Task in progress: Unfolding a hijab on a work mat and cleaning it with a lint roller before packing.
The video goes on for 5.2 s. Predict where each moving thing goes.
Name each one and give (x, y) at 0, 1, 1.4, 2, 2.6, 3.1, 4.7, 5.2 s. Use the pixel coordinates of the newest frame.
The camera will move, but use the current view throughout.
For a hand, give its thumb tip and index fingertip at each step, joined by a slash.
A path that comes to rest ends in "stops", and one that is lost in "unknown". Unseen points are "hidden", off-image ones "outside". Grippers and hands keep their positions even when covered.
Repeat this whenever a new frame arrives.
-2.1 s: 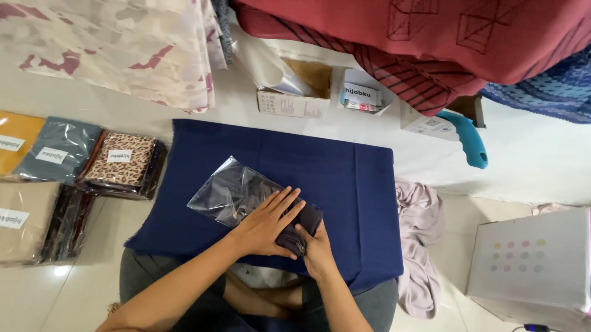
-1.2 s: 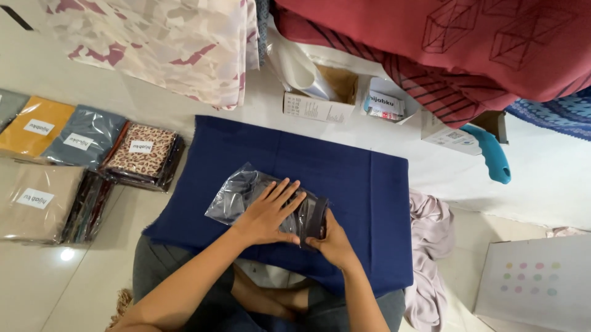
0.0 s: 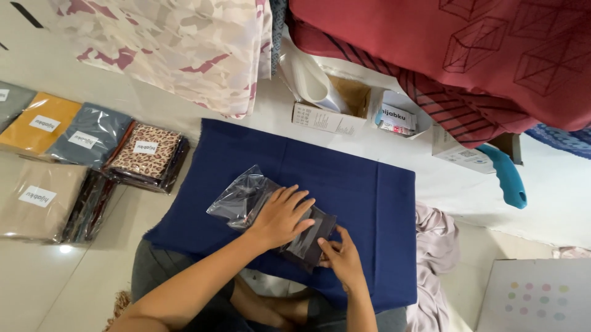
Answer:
dark folded hijab: (294, 224) (274, 211) (275, 211) (268, 201) (314, 190) (296, 198) (297, 193) (297, 193)
clear plastic bag: (268, 214) (272, 209) (276, 211) (271, 204) (324, 193) (307, 198) (300, 192) (300, 192)
left hand: (312, 220)/(310, 198) (329, 228)/(342, 215) (301, 222)/(304, 194) (303, 217)/(304, 191) (279, 216)/(272, 191) (291, 191)/(286, 175) unknown
right hand: (322, 241)/(330, 227) (304, 244)/(301, 238) (300, 238)/(297, 227) (297, 231)/(291, 224) (363, 207)/(364, 196) (310, 199)/(317, 178) outside unknown

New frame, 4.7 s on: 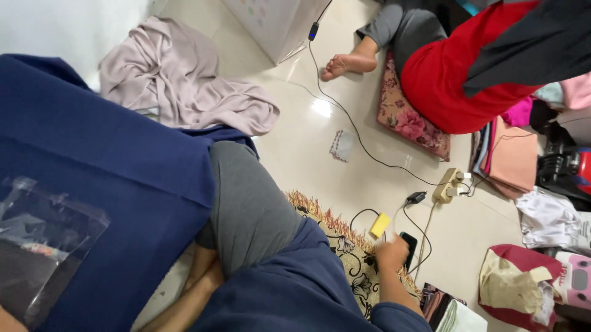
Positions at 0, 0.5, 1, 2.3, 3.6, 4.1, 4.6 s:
dark folded hijab: (20, 281) (20, 281) (20, 281) (20, 281) (29, 296) (38, 296) outside
clear plastic bag: (37, 258) (37, 258) (37, 258) (37, 258) (62, 270) (60, 274) outside
black smartphone: (406, 250) (389, 221) (371, 189) (254, 193) (254, 193) (254, 193) hidden

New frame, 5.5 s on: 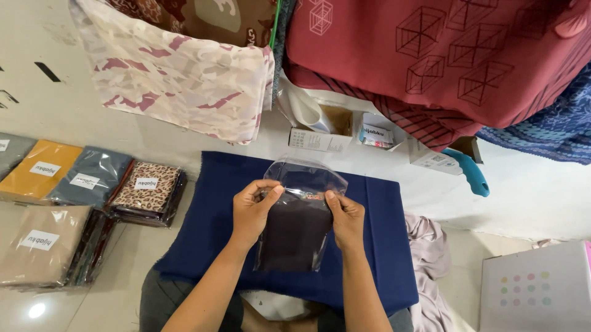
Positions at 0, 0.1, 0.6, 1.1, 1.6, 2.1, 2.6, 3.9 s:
dark folded hijab: (294, 231) (295, 229) (292, 200) (304, 221) (299, 223) (297, 223) (301, 230) (295, 255)
clear plastic bag: (296, 218) (298, 216) (295, 211) (310, 228) (313, 229) (310, 228) (316, 233) (304, 248)
left hand: (282, 190)/(280, 185) (283, 189)/(281, 184) (291, 239)/(293, 234) (302, 222)/(304, 210) (295, 216)/(294, 198) (295, 215)/(292, 197) (297, 223)/(293, 204) (315, 215)/(308, 210)
right hand: (330, 195)/(324, 197) (330, 194)/(325, 197) (325, 222)/(322, 217) (341, 221)/(338, 206) (292, 223)/(311, 204) (292, 222)/(309, 204) (303, 226)/(312, 206) (339, 259)/(335, 258)

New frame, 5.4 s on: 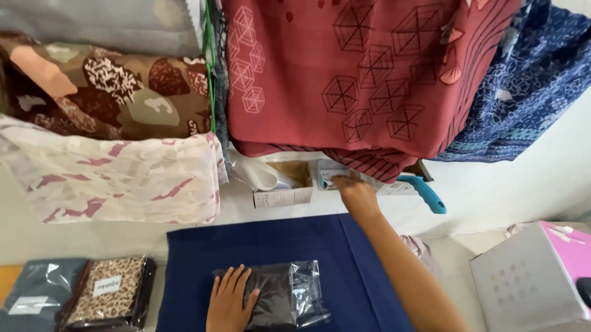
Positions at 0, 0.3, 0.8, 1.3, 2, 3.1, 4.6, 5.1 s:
dark folded hijab: (259, 295) (259, 295) (259, 295) (259, 295) (252, 294) (241, 299) (241, 298) (246, 298)
clear plastic bag: (272, 295) (272, 295) (272, 295) (258, 296) (259, 293) (252, 298) (251, 295) (257, 297)
white hijabku label card: hidden hidden (339, 282) (338, 289) (287, 283) (268, 292) (244, 283) (250, 289)
left hand: (257, 291)/(247, 272) (255, 295)/(245, 274) (251, 288)/(243, 269) (288, 300)/(283, 302) (286, 293)/(280, 296) (268, 305)/(258, 279) (267, 301)/(254, 273) (269, 304)/(254, 274)
right hand: (342, 183)/(337, 177) (345, 190)/(348, 185) (333, 282)/(338, 283) (336, 290)/(342, 275) (286, 285)/(293, 273) (279, 291)/(287, 284) (274, 282)/(284, 272) (313, 309)/(318, 293)

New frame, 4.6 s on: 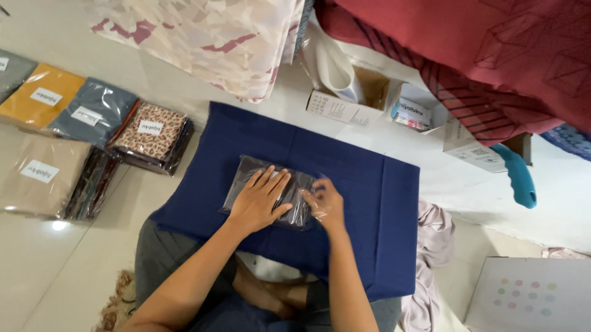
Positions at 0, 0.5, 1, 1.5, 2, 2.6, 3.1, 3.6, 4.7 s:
dark folded hijab: (271, 193) (273, 195) (285, 201) (359, 196) (337, 205) (329, 195) stops
clear plastic bag: (279, 195) (281, 198) (293, 199) (356, 187) (325, 212) (326, 193) stops
left hand: (291, 206)/(288, 176) (292, 209)/(288, 177) (318, 198)/(320, 177) (347, 188)/(344, 171) (290, 235)/(292, 235) (291, 216)/(287, 217) (291, 214)/(291, 209) (290, 212)/(285, 199) (331, 194)/(337, 169)
right hand: (303, 192)/(315, 187) (330, 232)/(340, 220) (340, 235)/(348, 224) (354, 205)/(371, 191) (348, 254)/(342, 249) (345, 230)/(340, 235) (347, 223)/(341, 228) (345, 219)/(343, 224) (329, 182)/(340, 170)

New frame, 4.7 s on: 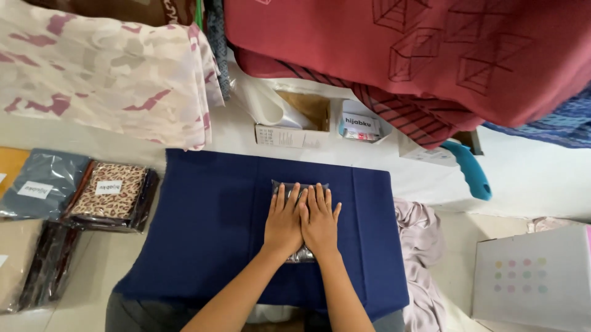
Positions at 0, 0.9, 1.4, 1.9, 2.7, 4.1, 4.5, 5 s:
dark folded hijab: (299, 221) (303, 223) (303, 223) (301, 223) (300, 221) (317, 249) (304, 247) (302, 240)
clear plastic bag: (299, 221) (303, 223) (303, 223) (301, 223) (300, 221) (317, 247) (304, 247) (302, 240)
white hijabku label card: hidden hidden hidden hidden hidden (311, 249) (302, 240) hidden
left hand: (305, 217)/(307, 190) (313, 219)/(308, 193) (312, 220)/(308, 193) (311, 220)/(307, 193) (303, 216)/(308, 190) (314, 227)/(284, 186) (295, 225)/(283, 202) (303, 224)/(300, 199)
right hand: (301, 206)/(310, 190) (304, 211)/(312, 193) (304, 211)/(312, 193) (304, 211)/(312, 193) (303, 209)/(309, 190) (344, 221)/(343, 223) (326, 223)/(343, 212) (307, 223)/(315, 202)

